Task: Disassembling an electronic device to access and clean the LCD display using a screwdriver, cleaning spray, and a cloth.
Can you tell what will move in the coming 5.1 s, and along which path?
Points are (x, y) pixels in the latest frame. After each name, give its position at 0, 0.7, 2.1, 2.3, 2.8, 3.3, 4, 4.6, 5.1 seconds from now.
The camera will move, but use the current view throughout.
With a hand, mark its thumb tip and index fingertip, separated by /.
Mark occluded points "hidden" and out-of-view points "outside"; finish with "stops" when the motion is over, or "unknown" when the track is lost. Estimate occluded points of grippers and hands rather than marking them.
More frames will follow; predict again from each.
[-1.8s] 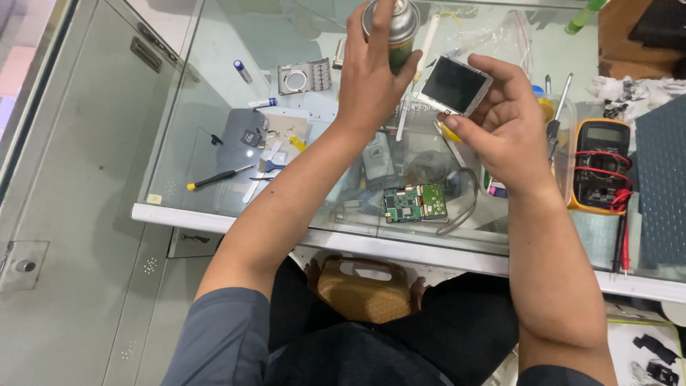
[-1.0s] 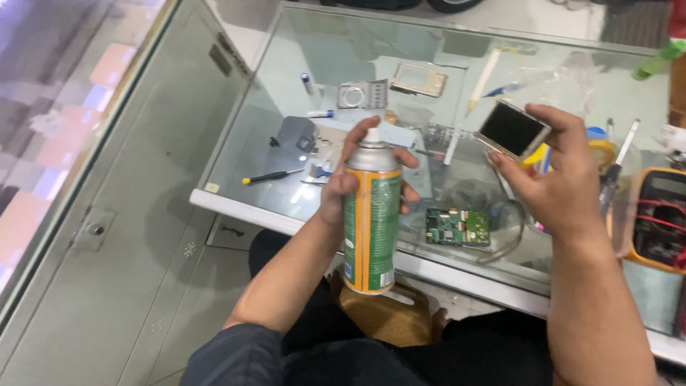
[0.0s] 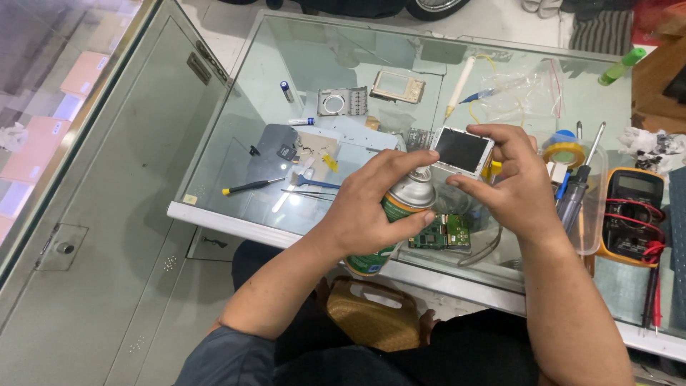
green and orange spray can: (392, 221) (385, 207) (399, 104) stops
small LCD display: (462, 150) (460, 153) (480, 141) (473, 140) (445, 159) (443, 165) (425, 197) (426, 197) (434, 190)
small blue brush: (316, 182) (316, 182) (316, 182) (316, 182) (322, 185) (381, 123) (400, 151) (393, 155) (383, 157)
left hand: (434, 217)/(436, 156) (422, 206)/(419, 112) (278, 131)/(287, 125) (253, 170)/(262, 166) (312, 186)/(315, 181) (402, 132)/(408, 133) (425, 165)/(427, 167) (419, 169)/(413, 173) (402, 166)/(406, 174)
right hand: (450, 181)/(473, 130) (455, 180)/(474, 125) (473, 169)/(467, 173) (464, 168)/(461, 172) (438, 190)/(453, 140) (437, 192)/(451, 142) (428, 222)/(423, 172) (430, 221)/(425, 174) (433, 219)/(434, 168)

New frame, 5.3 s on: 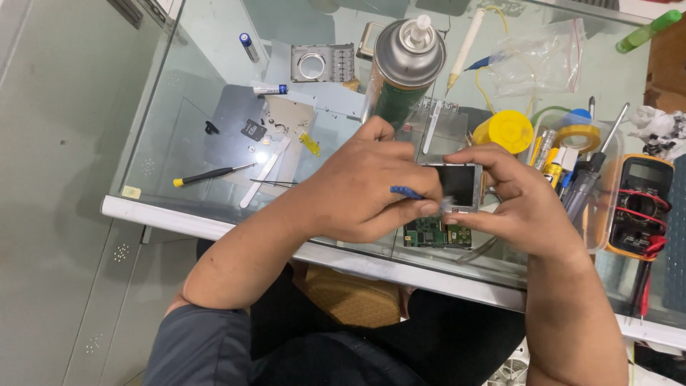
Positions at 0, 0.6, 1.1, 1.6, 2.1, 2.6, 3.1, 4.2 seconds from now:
small blue brush: (416, 195) (421, 205) (407, 190) (427, 180) (428, 202) (428, 220) (432, 222) (411, 182)
left hand: (433, 206)/(430, 206) (447, 208)/(450, 204) (422, 195)/(421, 203) (449, 189)/(453, 181) (458, 220)/(449, 209) (466, 222)/(440, 214) (458, 219)/(444, 217) (440, 177)/(428, 177)
right hand: (449, 222)/(453, 160) (450, 232)/(445, 168) (453, 225)/(452, 165) (441, 231)/(439, 171) (441, 222)/(439, 168) (438, 227)/(435, 167) (439, 232)/(437, 169) (449, 218)/(451, 158)

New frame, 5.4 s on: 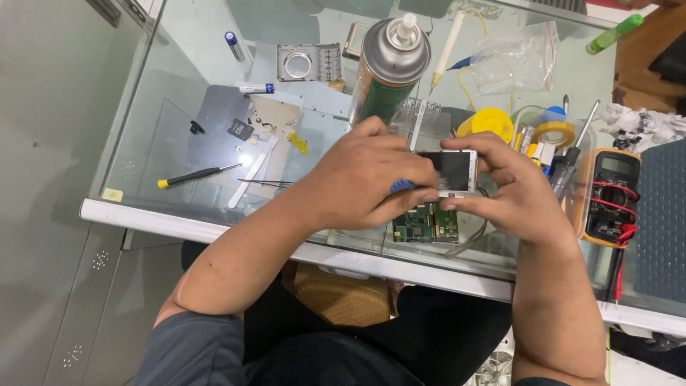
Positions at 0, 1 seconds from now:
small LCD display: (447, 173) (442, 145)
left hand: (435, 194)/(427, 192) (426, 244)/(434, 214)
right hand: (444, 205)/(447, 145) (429, 175)/(447, 118)

